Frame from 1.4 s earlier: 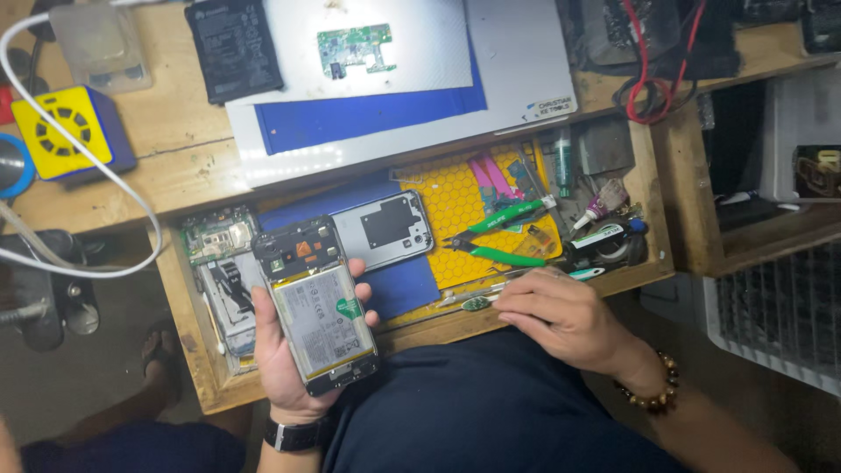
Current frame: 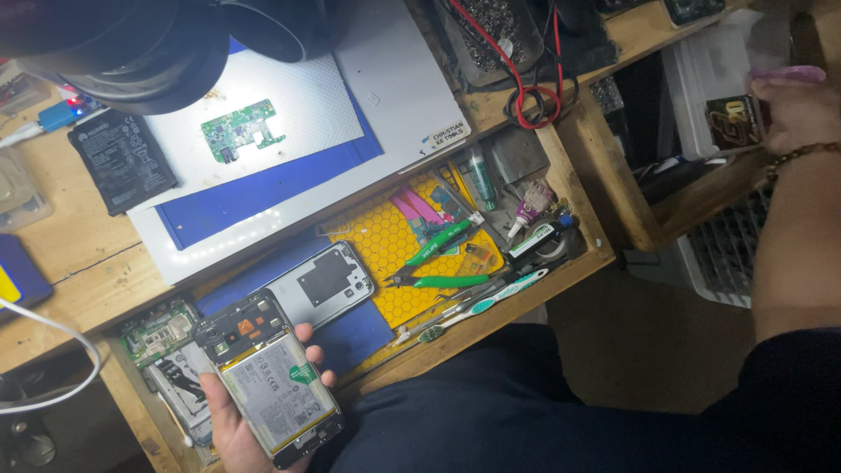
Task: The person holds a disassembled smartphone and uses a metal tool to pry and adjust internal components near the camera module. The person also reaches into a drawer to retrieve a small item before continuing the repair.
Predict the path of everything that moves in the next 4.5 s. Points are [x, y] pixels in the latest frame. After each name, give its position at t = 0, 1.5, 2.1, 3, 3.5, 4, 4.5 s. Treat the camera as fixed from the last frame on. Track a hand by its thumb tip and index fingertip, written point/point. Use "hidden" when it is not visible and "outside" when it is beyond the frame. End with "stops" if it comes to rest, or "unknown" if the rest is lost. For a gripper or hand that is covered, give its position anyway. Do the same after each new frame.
disassembled smartphone with exposed battery: [269, 378] [280, 369] [278, 364] [279, 362] [277, 367] [277, 361] [274, 352]
clear plastic tool box with black and gold label: [716, 92] [734, 84] [727, 66] [716, 75] [705, 74] [690, 90] [690, 90]
pink plastic bag: [788, 78] [818, 55] stops
left hand: [196, 377]/[260, 318] [208, 373]/[269, 315] [209, 366]/[266, 312] [206, 365]/[266, 309] [208, 370]/[267, 314] [211, 363]/[264, 310] [208, 354]/[261, 302]
right hand: [749, 62]/[751, 65] [637, 132]/[682, 91] [687, 92]/[698, 79] [683, 107]/[773, 59] [715, 120]/[733, 101] [699, 116]/[715, 111] [728, 65]/[722, 61]

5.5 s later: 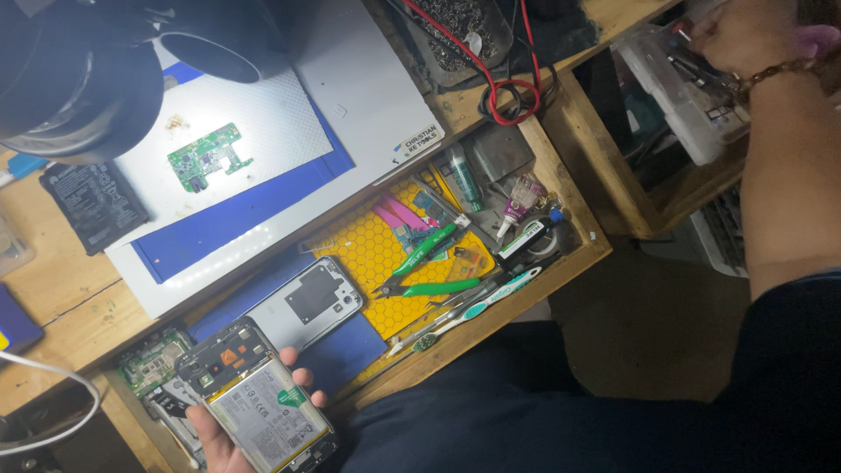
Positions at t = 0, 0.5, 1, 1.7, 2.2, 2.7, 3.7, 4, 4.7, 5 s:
disassembled smartphone with exposed battery: [256, 401] [255, 396] [256, 396] [256, 400] [276, 397] [262, 395] [224, 399] [228, 409] [231, 411] [244, 409]
metal precision screwdriver with red cap: hidden hidden hidden [793, 31] hidden hidden [223, 353] [224, 353] [231, 332] [239, 345]
clear plastic tool box with black and gold label: [681, 92] [681, 92] [667, 80] [722, 64] [722, 64] hidden hidden hidden hidden hidden
pink plastic bag: [817, 42] [741, 64] [779, 52] hidden hidden hidden hidden hidden hidden hidden
left hand: [186, 410]/[241, 347] [186, 407]/[242, 344] [184, 407]/[241, 343] [186, 413]/[244, 348] [204, 407]/[275, 343] [191, 395]/[260, 334] [165, 398]/[221, 343] [164, 409]/[214, 348] [161, 407]/[212, 343] [178, 403]/[235, 347]
right hand: [691, 38]/[694, 31] outside/[731, 21] [655, 116]/[697, 88] [756, 26]/[762, 14] unknown

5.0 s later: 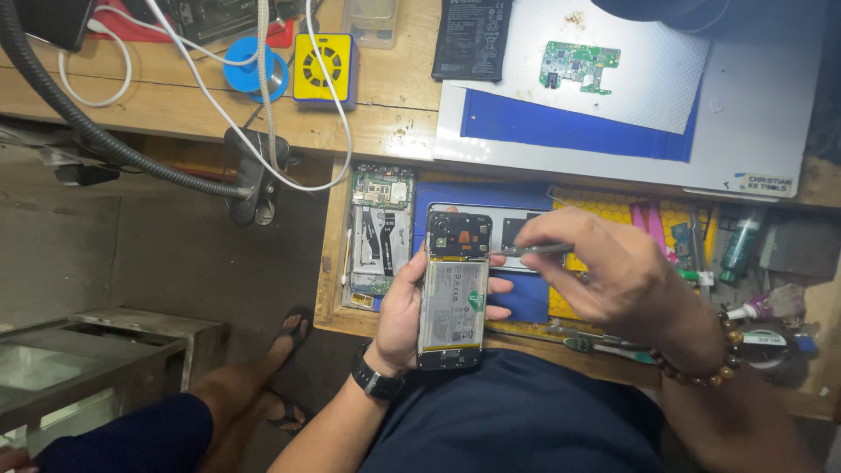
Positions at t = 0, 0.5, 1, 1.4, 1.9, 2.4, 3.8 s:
disassembled smartphone with exposed battery: [453, 290] [450, 293] [446, 294] [443, 293] [444, 292] [448, 297] [441, 304]
metal precision screwdriver with red cap: [541, 250] [531, 254] [530, 255] [542, 247] [496, 261] [467, 270] [481, 278]
left hand: [414, 245]/[482, 240] [418, 244]/[483, 241] [417, 245]/[480, 241] [410, 245]/[475, 240] [410, 246]/[476, 245] [417, 250]/[480, 254] [410, 254]/[475, 257]
right hand: [524, 265]/[536, 234] [519, 274]/[523, 242] [513, 276]/[522, 238] [531, 264]/[538, 236] [493, 271]/[504, 246] [484, 282]/[482, 268] [473, 294]/[479, 265]

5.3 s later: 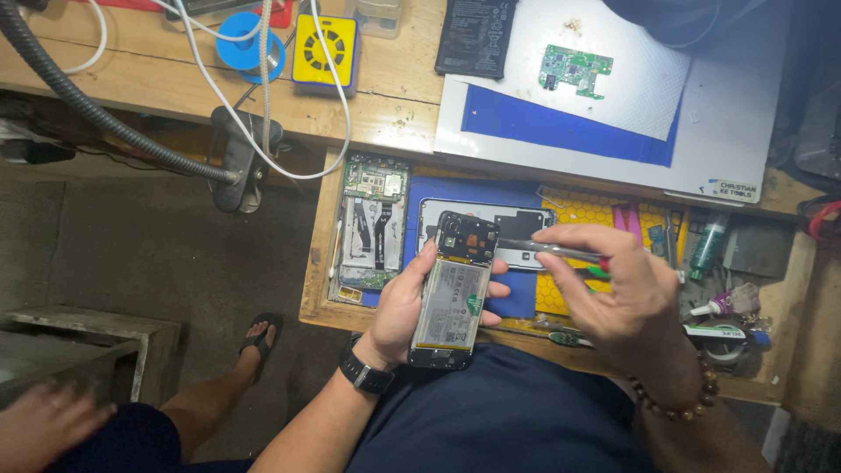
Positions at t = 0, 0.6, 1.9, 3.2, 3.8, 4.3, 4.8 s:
metal precision screwdriver with red cap: [555, 251] [489, 264] [474, 265] [517, 270] [548, 273] [552, 256] [551, 246]
left hand: [425, 241]/[487, 244] [424, 241]/[483, 250] [435, 245]/[490, 253] [431, 245]/[491, 252] [407, 231]/[491, 240] [423, 232]/[495, 236] [426, 234]/[496, 237]
right hand: [542, 258]/[570, 232] [480, 277]/[497, 250] [486, 284]/[493, 257] [509, 285]/[520, 254] [538, 283]/[548, 264] [541, 267]/[567, 246] [537, 255]/[554, 235]

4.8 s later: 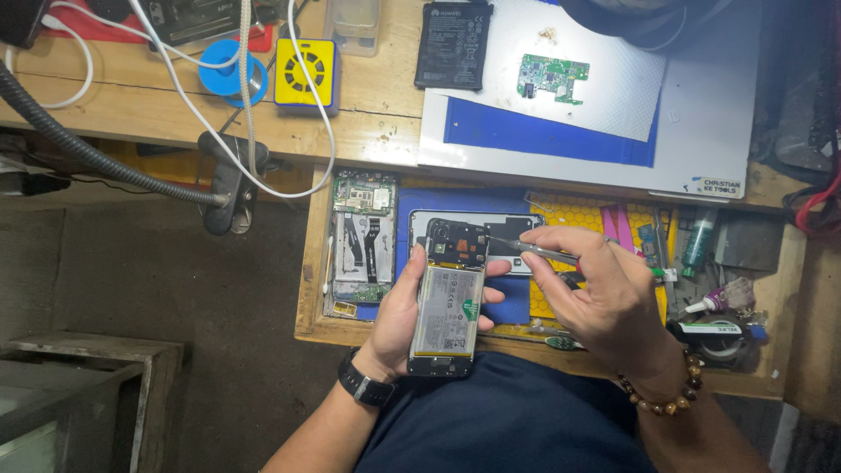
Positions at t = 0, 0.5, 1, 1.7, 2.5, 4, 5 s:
disassembled smartphone with exposed battery: [448, 298] [449, 301] [448, 304] [448, 307] [448, 310] [453, 313] [470, 301]
metal precision screwdriver with red cap: [539, 251] [537, 249] [519, 250] [537, 255] [536, 256] [554, 264] [559, 280]
left hand: [415, 245]/[486, 244] [417, 247]/[486, 250] [419, 251]/[487, 254] [417, 252]/[487, 255] [419, 256]/[488, 259] [423, 259]/[491, 262] [434, 246]/[509, 258]
right hand: [526, 261]/[540, 240] [528, 258]/[537, 241] [527, 262]/[534, 255] [520, 263]/[531, 237] [524, 272]/[534, 241] [544, 277]/[549, 247] [545, 288]/[577, 267]

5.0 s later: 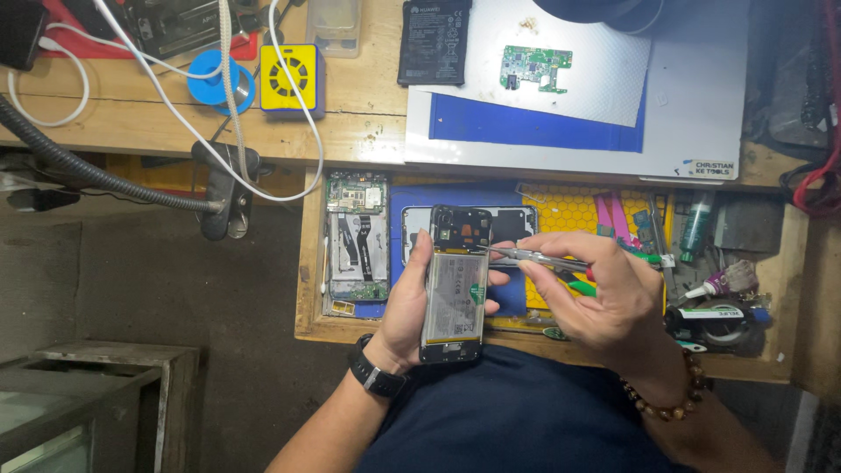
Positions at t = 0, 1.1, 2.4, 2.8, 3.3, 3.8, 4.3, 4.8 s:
disassembled smartphone with exposed battery: [456, 285] [458, 289] [462, 302] stops
metal precision screwdriver with red cap: [536, 258] [518, 241] [499, 247] [495, 251] [484, 248] [486, 251] [485, 252] hidden
left hand: [418, 232]/[494, 241] [430, 236]/[495, 242] [436, 249]/[501, 251] stops
right hand: [524, 266]/[552, 243] [502, 253]/[523, 227] [511, 256]/[551, 265] [501, 265]/[534, 268] [502, 269]/[503, 247] [508, 272]/[502, 256] [500, 271]/[502, 253] [501, 273]/[497, 248]

